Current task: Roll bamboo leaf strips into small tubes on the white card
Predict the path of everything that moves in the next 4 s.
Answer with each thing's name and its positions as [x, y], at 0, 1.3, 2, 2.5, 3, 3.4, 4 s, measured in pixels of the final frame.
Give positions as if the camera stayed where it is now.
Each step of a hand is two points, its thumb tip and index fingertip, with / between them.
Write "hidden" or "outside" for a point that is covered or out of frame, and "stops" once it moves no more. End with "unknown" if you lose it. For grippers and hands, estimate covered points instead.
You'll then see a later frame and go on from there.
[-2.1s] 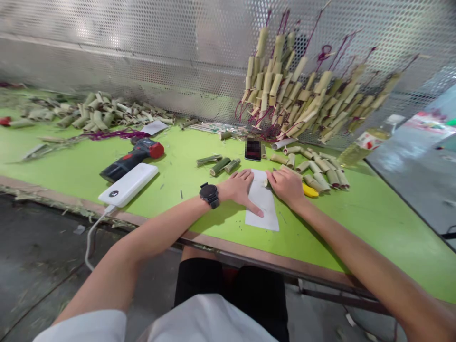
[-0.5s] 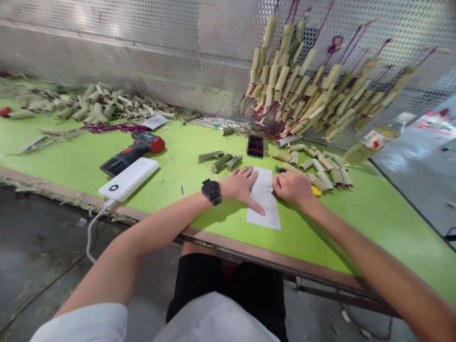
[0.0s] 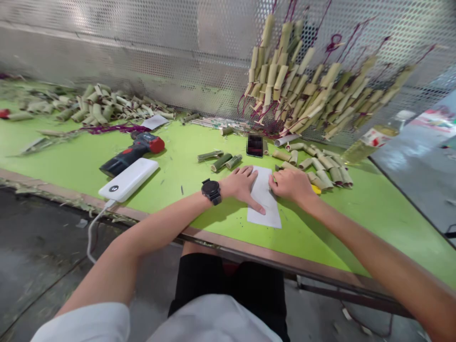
short green bamboo tube: [272, 194] [262, 187] [264, 195] [268, 186] [277, 190] [268, 196] [269, 195]
right hand: [271, 178]/[277, 183] [264, 175]/[269, 185] [265, 182]/[270, 191] [266, 172]/[274, 179] [273, 173]/[282, 183] [267, 182]/[275, 193] [268, 182]/[273, 187]

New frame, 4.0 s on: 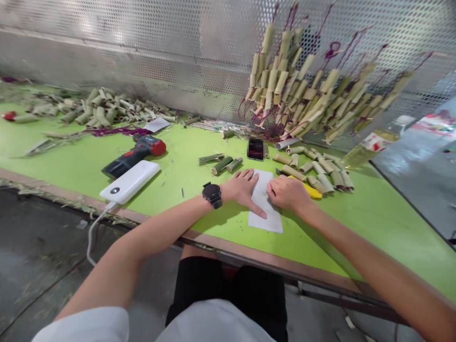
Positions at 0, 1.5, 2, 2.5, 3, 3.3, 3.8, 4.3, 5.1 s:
short green bamboo tube: [269, 199] [267, 190] [270, 188] [273, 188] [269, 192] [273, 186] [270, 194] [269, 192] [276, 189]
left hand: [267, 218]/[260, 173] [266, 217]/[260, 174] [267, 219]/[259, 173] [267, 219]/[259, 174] [267, 219]/[260, 174] [267, 218]/[259, 174] [266, 220]/[261, 174] [265, 219]/[260, 175] [275, 211]/[273, 186]
right hand: [268, 185]/[274, 191] [267, 177]/[274, 183] [269, 174]/[275, 181] [272, 173]/[277, 180] [271, 177]/[276, 185] [275, 174]/[278, 182] [272, 179]/[276, 188] [273, 179]/[275, 187] [280, 170]/[282, 191]

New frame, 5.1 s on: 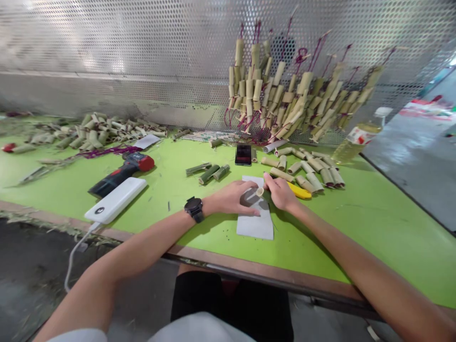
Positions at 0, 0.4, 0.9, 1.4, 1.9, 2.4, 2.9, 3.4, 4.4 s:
left hand: [261, 216]/[259, 190] [261, 204]/[258, 189] [258, 196]/[256, 195] [256, 194]/[254, 196] [267, 216]/[266, 218] [236, 166]/[230, 157] [255, 193]/[254, 189] [254, 194]/[255, 196] [255, 192]/[256, 186]
right hand: [263, 173]/[268, 194] [261, 173]/[271, 192] [261, 173]/[268, 192] [254, 179]/[270, 192] [260, 177]/[260, 189] [265, 174]/[268, 190] [262, 176]/[270, 191] [261, 177]/[265, 192] [262, 176]/[272, 189]

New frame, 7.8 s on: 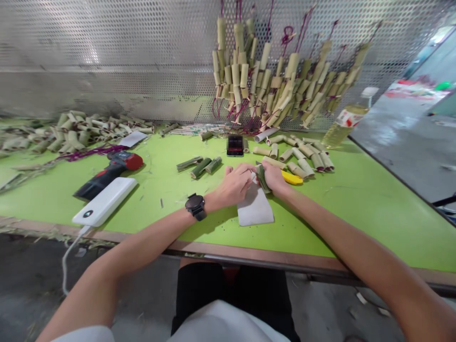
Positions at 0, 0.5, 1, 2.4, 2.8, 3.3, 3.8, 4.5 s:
short green bamboo tube: [263, 179] [265, 176] [264, 178] [260, 188] [259, 187] [260, 184] [266, 172] [260, 186]
left hand: [246, 179]/[248, 187] [247, 179]/[244, 183] [230, 166]/[235, 163] [253, 183]/[251, 184] [252, 180]/[251, 184] [251, 179]/[248, 186] [249, 177]/[245, 182] [249, 179]/[250, 171]
right hand: [262, 162]/[257, 173] [266, 160]/[261, 169] [265, 161]/[259, 174] [253, 162]/[251, 185] [254, 164]/[252, 183] [257, 163]/[254, 175] [266, 162]/[264, 164] [253, 163]/[251, 179]

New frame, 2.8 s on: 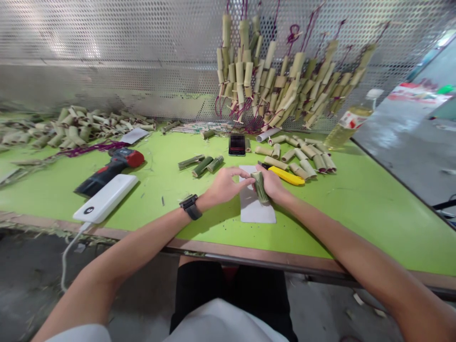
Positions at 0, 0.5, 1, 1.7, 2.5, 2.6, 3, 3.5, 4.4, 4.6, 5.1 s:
short green bamboo tube: [261, 187] [261, 184] [267, 172] [261, 186] [262, 185] [262, 185] [262, 185] [269, 173] [264, 175] stops
left hand: [255, 180]/[253, 184] [253, 179]/[250, 186] [251, 177]/[247, 182] [251, 179]/[252, 171] [253, 177]/[250, 177] [254, 178]/[250, 178] [254, 177]/[251, 182] [253, 173]/[249, 177] [261, 187]/[258, 187] [258, 182]/[257, 185] [234, 157]/[235, 162]
right hand: [256, 163]/[254, 183] [259, 163]/[256, 175] [268, 162]/[266, 164] [255, 163]/[253, 179] [257, 164]/[253, 180] [256, 164]/[253, 180] [255, 163]/[255, 179] [267, 163]/[265, 163] [271, 154]/[261, 169] [269, 155]/[260, 171] [262, 157]/[257, 173]

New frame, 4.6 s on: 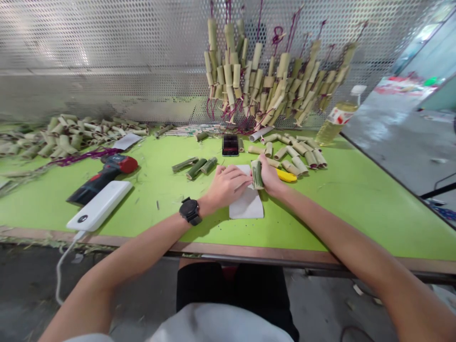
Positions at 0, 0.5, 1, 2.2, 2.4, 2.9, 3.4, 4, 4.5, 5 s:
short green bamboo tube: [257, 175] [257, 177] [257, 175] [257, 182] [257, 181] [259, 179] [261, 176] [242, 188] [239, 186] [239, 186]
left hand: [251, 181]/[250, 184] [226, 158]/[227, 163] [245, 186]/[250, 172] [249, 181]/[249, 186] [240, 170]/[237, 176] [232, 178]/[236, 172] [242, 215]/[245, 180] [242, 214]/[239, 173] stops
right hand: [261, 154]/[253, 170] [255, 156]/[250, 172] [257, 157]/[252, 169] [245, 164]/[246, 175] [248, 163]/[247, 174] [251, 162]/[251, 171] [259, 154]/[255, 170] [238, 175]/[245, 185] [235, 174]/[245, 184] [234, 175]/[244, 183]

